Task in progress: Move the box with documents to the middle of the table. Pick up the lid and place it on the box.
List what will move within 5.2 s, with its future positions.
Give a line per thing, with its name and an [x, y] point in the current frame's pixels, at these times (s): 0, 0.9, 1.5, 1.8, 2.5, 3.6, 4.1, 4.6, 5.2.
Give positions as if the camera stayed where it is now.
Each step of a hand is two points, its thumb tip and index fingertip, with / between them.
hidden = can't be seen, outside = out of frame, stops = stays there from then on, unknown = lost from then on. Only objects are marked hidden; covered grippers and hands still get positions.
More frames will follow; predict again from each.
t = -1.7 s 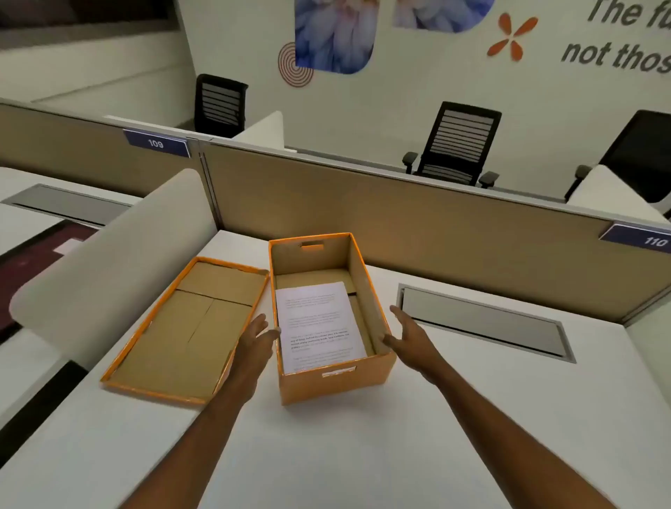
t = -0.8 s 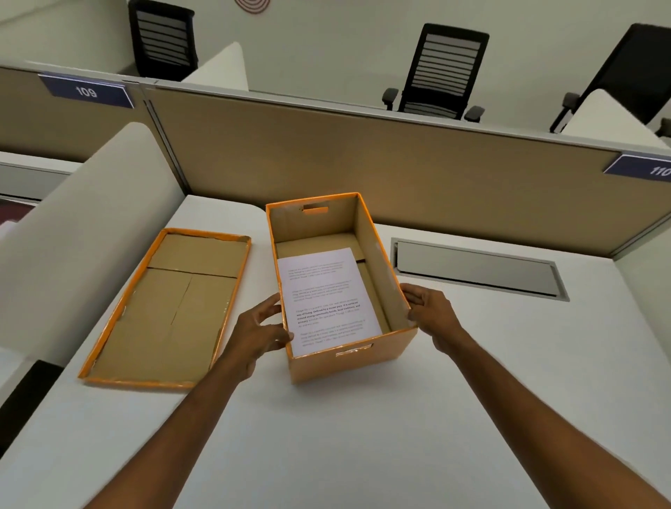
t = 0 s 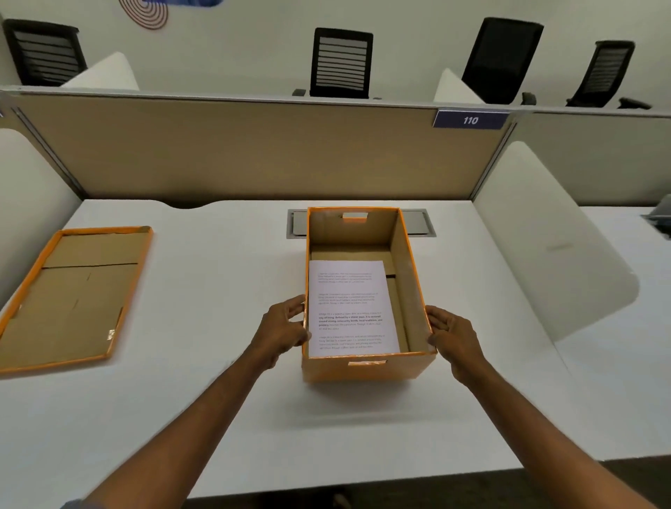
orange cardboard box: [365, 294] [385, 294] stops
orange box lid: [71, 297] [71, 297] [71, 297] [71, 297] [70, 291] [153, 273] [180, 260] [130, 266] [209, 281]
left hand: [309, 337]/[307, 295] [214, 312]/[200, 293] [41, 343]/[19, 331] [7, 335]/outside [3, 334]/outside [102, 353]/[81, 323] [154, 365]/[158, 346] [19, 368]/[19, 336] [93, 341]/[112, 322]
right hand: [435, 343]/[421, 312] [296, 297]/[313, 266] [127, 319]/[150, 290] [86, 320]/[113, 294] [107, 313]/[130, 297] [222, 304]/[227, 267] [257, 289]/[274, 253] [176, 313]/[192, 313] [286, 297]/[305, 279]

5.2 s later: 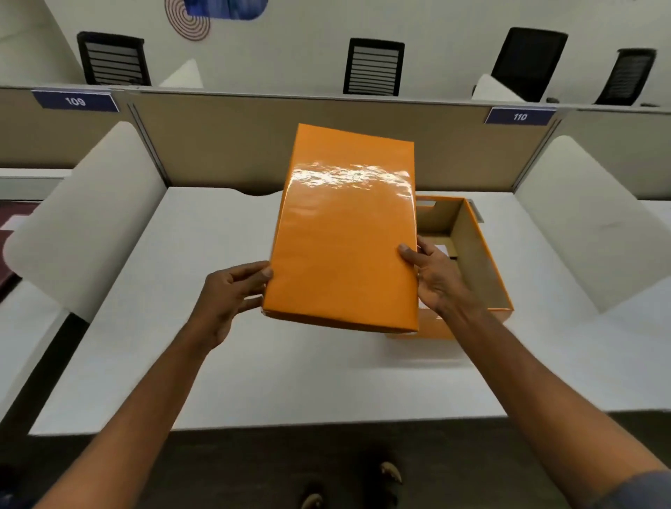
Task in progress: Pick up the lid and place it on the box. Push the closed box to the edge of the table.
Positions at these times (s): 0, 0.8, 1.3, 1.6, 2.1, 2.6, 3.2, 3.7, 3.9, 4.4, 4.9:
orange cardboard box: [459, 265] [459, 265] [459, 265] [459, 265] [459, 265] [459, 265] [459, 265] [459, 265] [459, 265] [459, 265] [425, 352]
orange box lid: [346, 231] [458, 241] [448, 249] [441, 250] [440, 258] [433, 264] [435, 256] [437, 255] [441, 251] [445, 250] [459, 258]
left hand: [273, 269]/[271, 261] [416, 277]/[409, 269] [409, 286]/[395, 276] [406, 282]/[381, 269] [394, 194]/[385, 193] [390, 196]/[384, 197] [396, 207]/[377, 202] [398, 227]/[382, 219] [404, 243]/[383, 236] [420, 293]/[391, 270] [425, 303]/[402, 285]
right hand: [405, 246]/[409, 237] [507, 241]/[498, 239] [496, 254]/[489, 251] [487, 250]/[484, 249] [467, 185]/[464, 196] [461, 196]/[460, 204] [473, 211]/[467, 210] [477, 232]/[473, 226] [491, 241]/[490, 235] [504, 296]/[510, 274] [510, 305]/[505, 283]

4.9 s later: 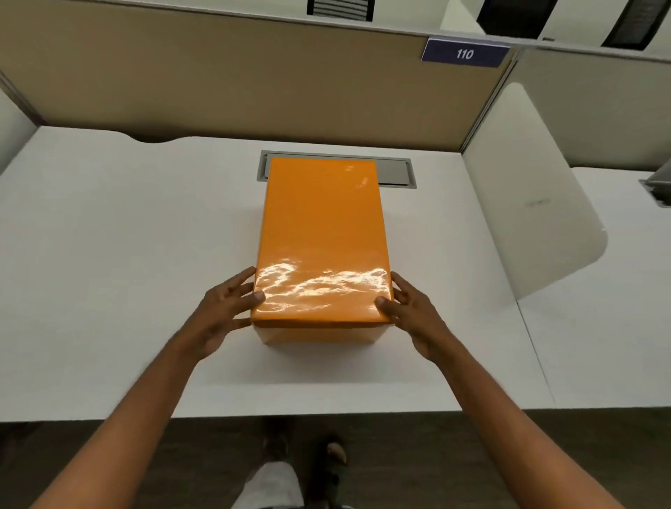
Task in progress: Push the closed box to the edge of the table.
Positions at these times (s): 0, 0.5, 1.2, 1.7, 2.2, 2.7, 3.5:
orange cardboard box: [322, 334] [325, 338] [453, 260] [462, 230] [463, 218] [457, 213] [454, 212]
orange box lid: [323, 238] [330, 242] [472, 177] [474, 157] [482, 147] stops
left hand: [265, 295]/[257, 268] [277, 307]/[264, 262] [420, 223]/[404, 191] [430, 201]/[412, 176] [448, 191]/[423, 169] [457, 188]/[433, 161] [437, 200]/[436, 173]
right hand: [377, 299]/[379, 271] [386, 304]/[392, 274] [520, 242]/[524, 221] [518, 210]/[512, 194] [496, 193]/[500, 181] [471, 199]/[487, 181] [467, 210]/[489, 186]

